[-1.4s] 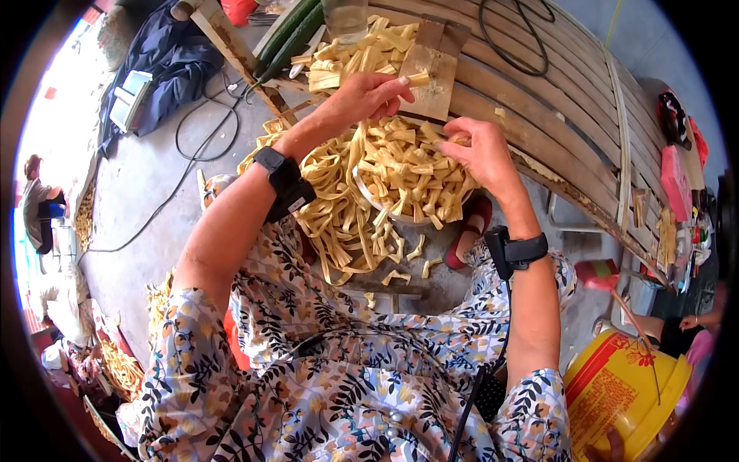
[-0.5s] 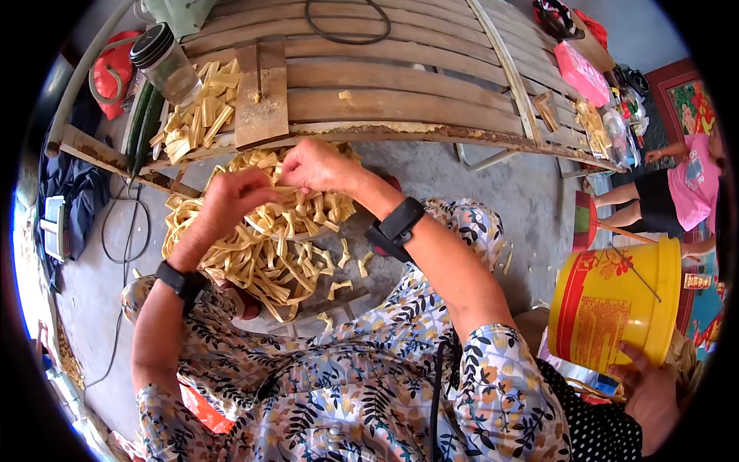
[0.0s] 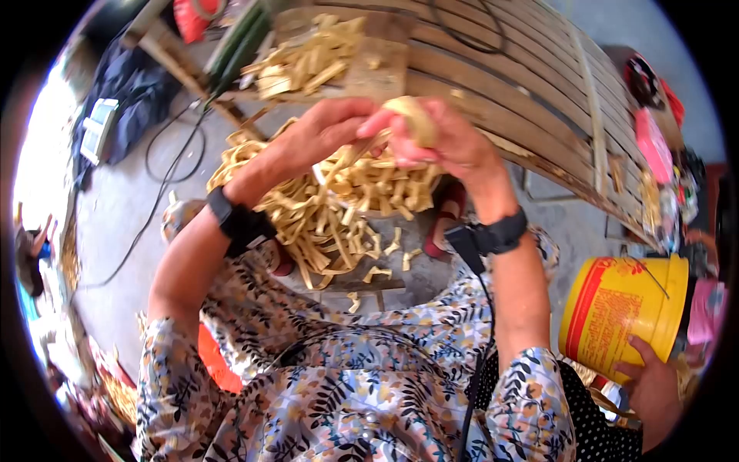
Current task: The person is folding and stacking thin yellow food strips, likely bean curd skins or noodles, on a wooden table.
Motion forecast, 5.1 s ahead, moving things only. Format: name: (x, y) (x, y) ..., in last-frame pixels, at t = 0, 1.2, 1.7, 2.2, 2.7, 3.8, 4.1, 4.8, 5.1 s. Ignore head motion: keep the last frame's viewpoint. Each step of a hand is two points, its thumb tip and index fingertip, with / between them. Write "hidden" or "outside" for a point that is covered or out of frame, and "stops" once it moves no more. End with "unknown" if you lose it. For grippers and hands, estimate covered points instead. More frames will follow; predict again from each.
long yellow bean curd strip: (409, 115) (374, 117) (382, 109) (372, 105) (376, 30) (363, 33) (357, 61) (391, 119) (373, 138)
left hand: (371, 122)/(383, 117) (374, 121)/(364, 116) (364, 113)/(371, 132) (353, 108)/(356, 128) (350, 32)/(351, 39) (347, 37)/(353, 47) (347, 62)/(361, 84) (374, 132)/(370, 127) (350, 109)/(339, 127)
right hand: (398, 121)/(368, 136) (371, 128)/(372, 128) (410, 83)/(406, 83) (382, 99)/(382, 96) (411, 28)/(409, 32) (422, 44)/(416, 57) (395, 113)/(403, 136) (403, 110)/(403, 117) (388, 160)/(379, 158)

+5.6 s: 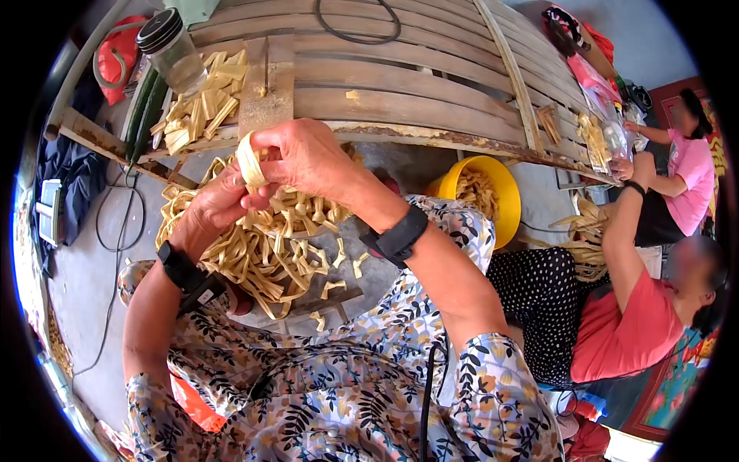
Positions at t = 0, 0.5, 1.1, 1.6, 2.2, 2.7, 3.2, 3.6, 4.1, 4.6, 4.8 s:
long yellow bean curd strip: (249, 163) (272, 132) (267, 124) (259, 138) (253, 114) (257, 59) (235, 74) (267, 126) (268, 163) (256, 169) (270, 142)
left hand: (262, 156)/(278, 159) (263, 144)/(258, 135) (243, 135)/(258, 150) (243, 150)/(256, 162) (226, 127)/(235, 137) (232, 69)/(232, 71) (222, 90)/(233, 92) (252, 138)/(254, 136) (243, 154)/(244, 151) (241, 167)/(290, 173) (262, 142)/(278, 145)
right hand: (255, 169)/(258, 155) (269, 145)/(276, 150) (298, 88)/(296, 84) (259, 129)/(264, 127) (278, 93)/(276, 95) (283, 47)/(284, 51) (279, 87)/(281, 101) (288, 104)/(292, 108) (277, 155)/(277, 160) (242, 177)/(237, 166) (256, 148)/(256, 130)

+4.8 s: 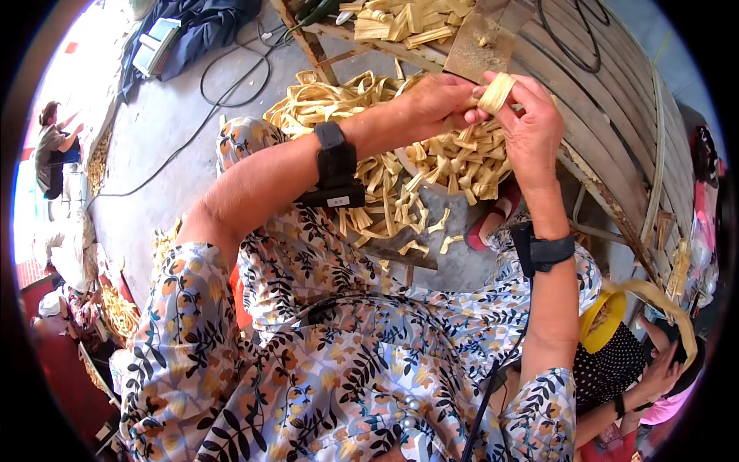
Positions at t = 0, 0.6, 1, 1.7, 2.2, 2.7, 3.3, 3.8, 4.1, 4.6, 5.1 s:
long yellow bean curd strip: (495, 94) (479, 91) (503, 86) (493, 90) (501, 27) (495, 10) (483, 45) (493, 114) (497, 104) (504, 102) (500, 88)
left hand: (483, 87)/(493, 100) (481, 92)/(472, 82) (486, 89)/(491, 105) (478, 90)/(481, 109) (471, 18)/(465, 31) outside/(463, 8) (460, 42)/(460, 51) (462, 123)/(465, 102) (467, 95)/(474, 78) (482, 96)/(490, 119) (481, 70)/(487, 80)
right hand: (487, 90)/(495, 75) (482, 100)/(480, 94) (525, 77)/(519, 76) (501, 85)/(497, 83) (542, 40)/(537, 46) (528, 21)/(524, 28) (515, 77)/(520, 74) (520, 95)/(517, 96) (534, 116)/(532, 117) (483, 106)/(474, 80) (489, 85)/(493, 79)

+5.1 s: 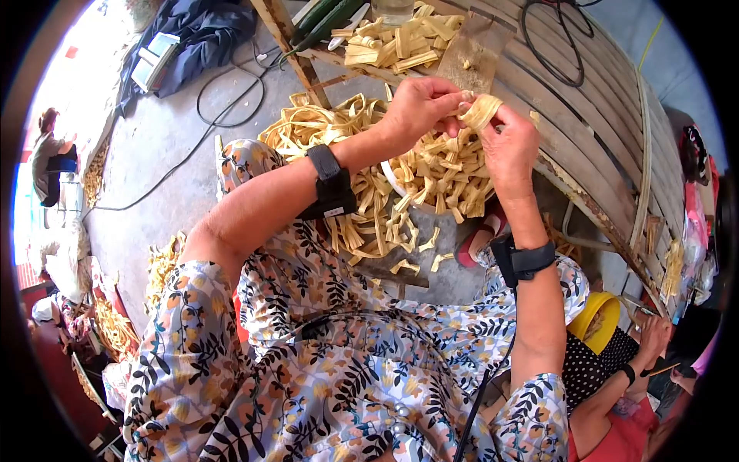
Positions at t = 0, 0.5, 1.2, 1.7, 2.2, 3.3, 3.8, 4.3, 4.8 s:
long yellow bean curd strip: (480, 111) (467, 109) (478, 114) (471, 116) (482, 42) (464, 106) (479, 141) (473, 148) (500, 139)
left hand: (462, 95)/(468, 104) (455, 108)/(453, 112) (458, 117)/(456, 136) (455, 109)/(450, 128) (463, 36)/(459, 40) (467, 116)/(464, 109) (464, 141)/(471, 138) (442, 143)/(441, 141) (464, 118)/(467, 127)
right hand: (469, 109)/(474, 103) (468, 118)/(470, 110) (467, 117)/(458, 109) (488, 110)/(487, 109) (507, 46)/(505, 48) (480, 114)/(475, 113) (483, 117)/(476, 121) (500, 134)/(499, 137) (484, 149)/(459, 142)

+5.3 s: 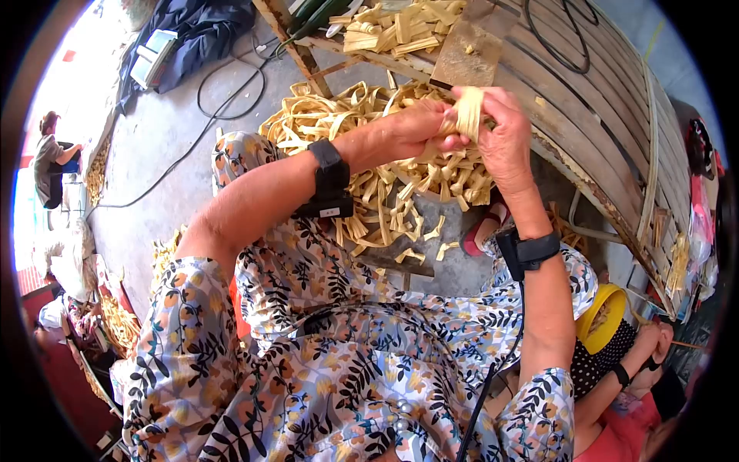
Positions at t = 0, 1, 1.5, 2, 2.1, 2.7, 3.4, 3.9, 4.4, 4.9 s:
long yellow bean curd strip: (469, 112) (484, 100) (483, 105) (478, 99) (473, 97) (485, 21) (471, 52) (486, 121) (530, 81) (481, 102)
left hand: (467, 109)/(471, 123) (470, 99)/(475, 111) (464, 105)/(466, 123) (462, 103)/(464, 123) (460, 94)/(462, 115) (461, 14)/(457, 21) (461, 53)/(458, 55) (455, 122)/(456, 113) (488, 69)/(500, 87) (482, 107)/(486, 121)
right hand: (462, 110)/(464, 89) (506, 92)/(503, 93) (513, 90)/(513, 94) (476, 101)/(471, 95) (485, 94)/(483, 89) (515, 30)/(511, 33) (490, 89)/(493, 95) (503, 106)/(500, 111) (577, 123)/(494, 84) (478, 101)/(484, 79)

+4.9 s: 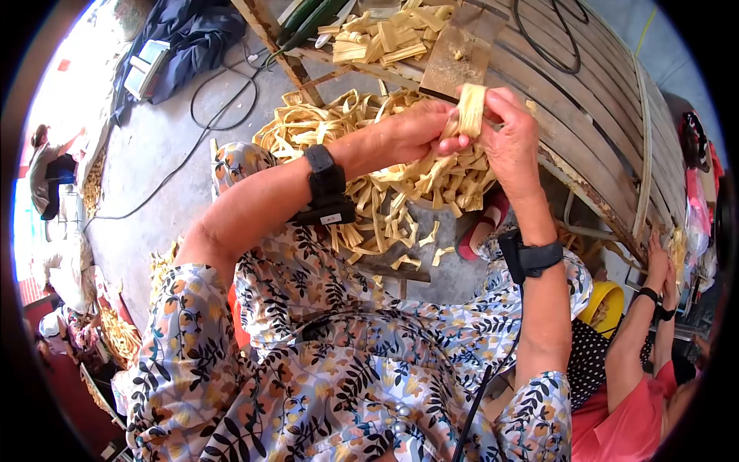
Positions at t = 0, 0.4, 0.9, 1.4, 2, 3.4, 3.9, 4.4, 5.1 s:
long yellow bean curd strip: (470, 110) (465, 106) (476, 102) (471, 106) (467, 87) (470, 21) (464, 24) (454, 63) (467, 135)
left hand: (472, 114)/(476, 128) (471, 115)/(449, 126) (459, 95)/(462, 117) (450, 112)/(453, 130) (443, 86)/(440, 99) (441, 11)/(439, 20) (441, 15)/(440, 22) (447, 49)/(460, 77) (461, 141)/(464, 123)
right hand: (467, 109)/(472, 86) (455, 115)/(456, 118) (497, 95)/(496, 98) (456, 107)/(454, 104) (492, 77)/(484, 82) (503, 27)/(500, 27) (494, 34)/(492, 37) (484, 93)/(482, 108) (471, 118)/(465, 127)

